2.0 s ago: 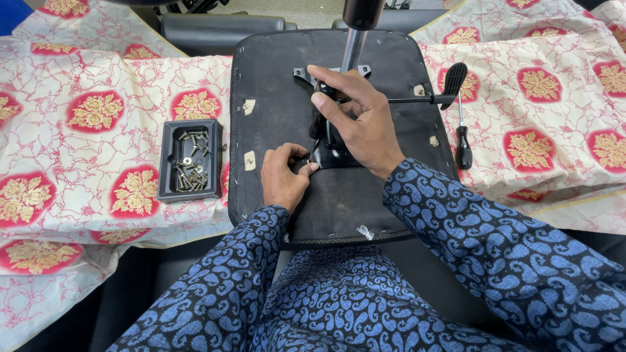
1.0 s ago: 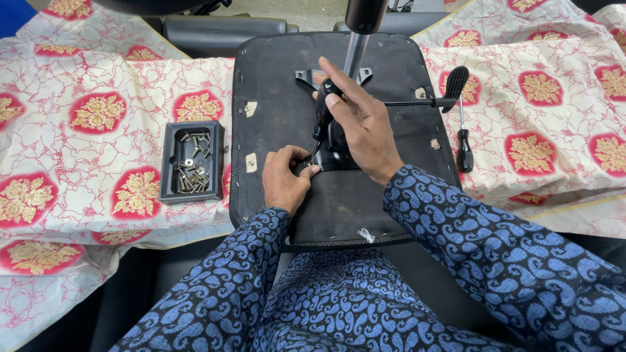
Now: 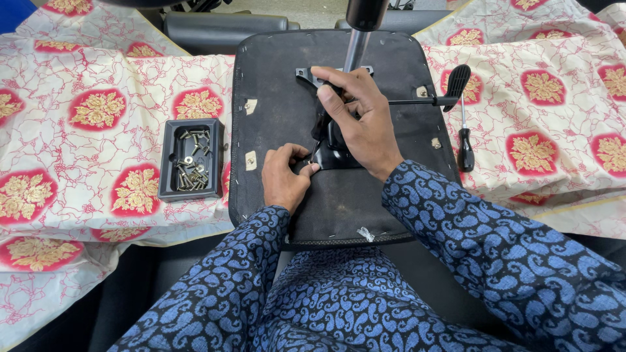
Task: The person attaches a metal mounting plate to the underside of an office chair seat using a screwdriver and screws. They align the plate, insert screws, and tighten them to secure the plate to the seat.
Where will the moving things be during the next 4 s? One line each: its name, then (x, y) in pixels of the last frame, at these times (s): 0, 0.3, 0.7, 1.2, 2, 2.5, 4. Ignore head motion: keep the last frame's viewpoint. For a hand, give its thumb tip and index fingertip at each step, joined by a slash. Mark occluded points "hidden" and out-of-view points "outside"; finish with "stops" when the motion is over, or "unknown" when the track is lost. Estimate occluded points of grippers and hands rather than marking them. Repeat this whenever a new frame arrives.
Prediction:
right hand: (322, 94)/(314, 73) (328, 91)/(321, 57) (335, 90)/(324, 60) (313, 101)/(313, 81) (327, 95)/(318, 68) (326, 94)/(320, 73) (329, 97)/(323, 57)

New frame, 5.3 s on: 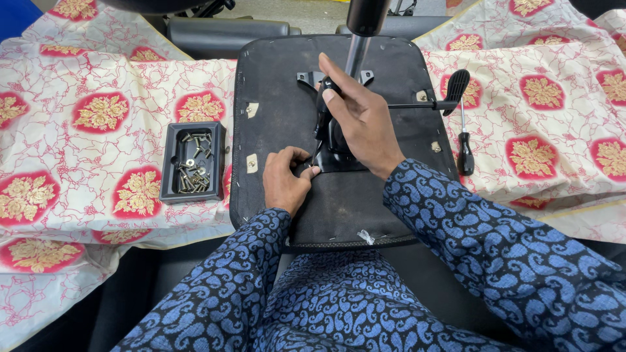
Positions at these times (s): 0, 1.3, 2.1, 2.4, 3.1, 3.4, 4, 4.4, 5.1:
large black-handled screwdriver: (322, 122) (319, 123) (323, 125) (320, 128) (410, 99) (509, 101) (476, 137) (474, 141) (475, 144)
right hand: (327, 95)/(324, 56) (315, 103)/(311, 66) (311, 104)/(322, 72) (305, 112)/(317, 78) (470, 66)/(471, 63) (550, 131)/(528, 126) (474, 163)/(491, 174) (472, 172)/(481, 181) (470, 97)/(458, 109)

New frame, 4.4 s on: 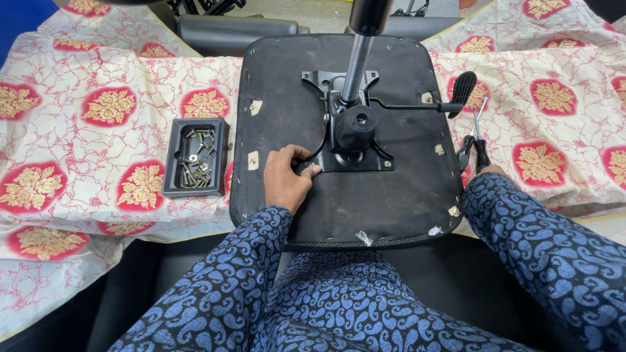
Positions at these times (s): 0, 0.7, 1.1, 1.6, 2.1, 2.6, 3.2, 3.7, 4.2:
brass-coloured screw: hidden hidden hidden hidden hidden (242, 111) (296, 92) (304, 83) (328, 83)
left hand: (317, 168)/(305, 156) (319, 168)/(307, 157) (283, 145)/(276, 147) (203, 173)/(191, 164) (200, 172)/(197, 166) (238, 110)/(237, 111) (295, 88)/(294, 88) (296, 75)/(301, 72) (329, 86)/(331, 78)
right hand: (477, 175)/(486, 184) (476, 98)/(463, 111) (311, 164)/(311, 161) (308, 183)/(307, 183) (308, 186)/(307, 185) (315, 156)/(311, 153) (345, 105)/(349, 101) (342, 107)/(348, 106) (341, 108)/(347, 108)

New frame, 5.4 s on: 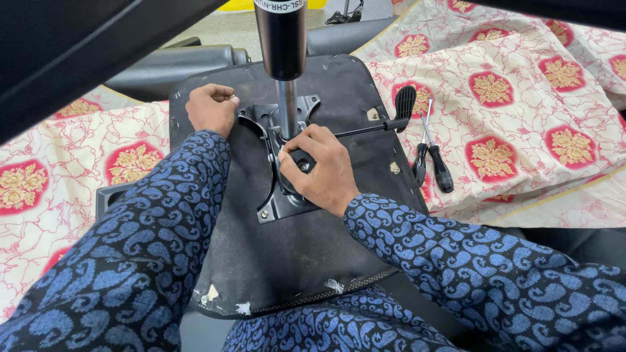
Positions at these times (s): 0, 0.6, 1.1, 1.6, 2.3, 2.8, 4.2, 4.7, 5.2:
large black-handled screwdriver: (434, 153) (434, 153) (434, 153) (434, 153) (434, 153) (434, 153) (432, 148) (449, 146) (386, 160)
left hand: (234, 101)/(229, 92) (237, 109)/(237, 102) (238, 108)/(237, 102) (239, 107)/(239, 103) (240, 110)/(241, 101) (246, 109)/(240, 103) (250, 131)/(230, 109) (244, 128)/(228, 110) (244, 98)/(247, 115)
right hand: (282, 157)/(288, 155) (279, 159)/(286, 155) (280, 157)/(287, 153) (282, 156)/(289, 153) (285, 157)/(291, 153) (284, 157)/(291, 153) (433, 162)/(452, 154) (476, 165)/(456, 172) (414, 125)/(417, 140)

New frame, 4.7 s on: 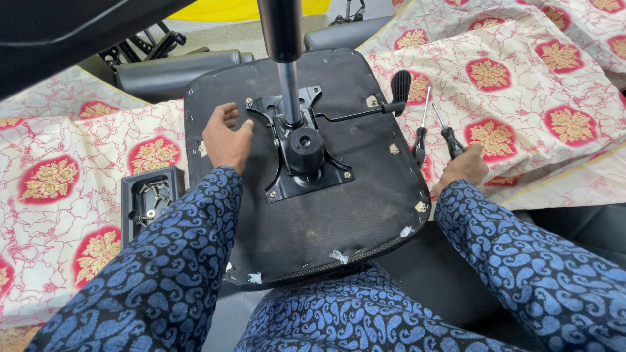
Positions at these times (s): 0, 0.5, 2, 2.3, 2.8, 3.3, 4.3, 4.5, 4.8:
large black-handled screwdriver: (448, 134) (384, 146) (192, 73) (193, 77) (195, 75) (198, 70) (211, 78) (211, 74) (209, 69)
left hand: (249, 122)/(233, 106) (248, 92)/(251, 109) (184, 59)/(157, 55) (185, 64)/(155, 58) (188, 61)/(159, 54) (193, 57)/(168, 49) (212, 74)/(203, 64) (210, 66)/(194, 56) (223, 64)/(162, 25)
right hand: (475, 150)/(456, 159) (410, 111)/(413, 125) (278, 154)/(283, 137) (279, 152)/(285, 139) stops

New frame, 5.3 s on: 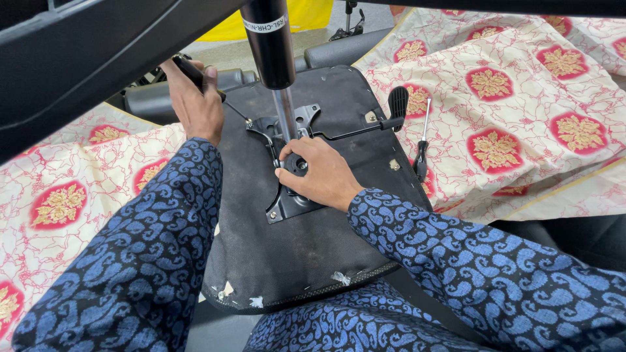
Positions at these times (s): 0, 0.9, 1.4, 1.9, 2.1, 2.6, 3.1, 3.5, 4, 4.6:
large black-handled screwdriver: (213, 91) (214, 92) (216, 93) (216, 93) (214, 94) (211, 96) (201, 105) (194, 123) (199, 127) (199, 129)
left hand: (211, 72)/(159, 45) (205, 59)/(179, 44) (201, 60)/(186, 50) (200, 61)/(186, 55) (198, 62)/(184, 55) (191, 66)/(179, 63) (170, 79)/(163, 81) (156, 108)/(154, 114) (162, 117)/(160, 124) (162, 119)/(160, 126)

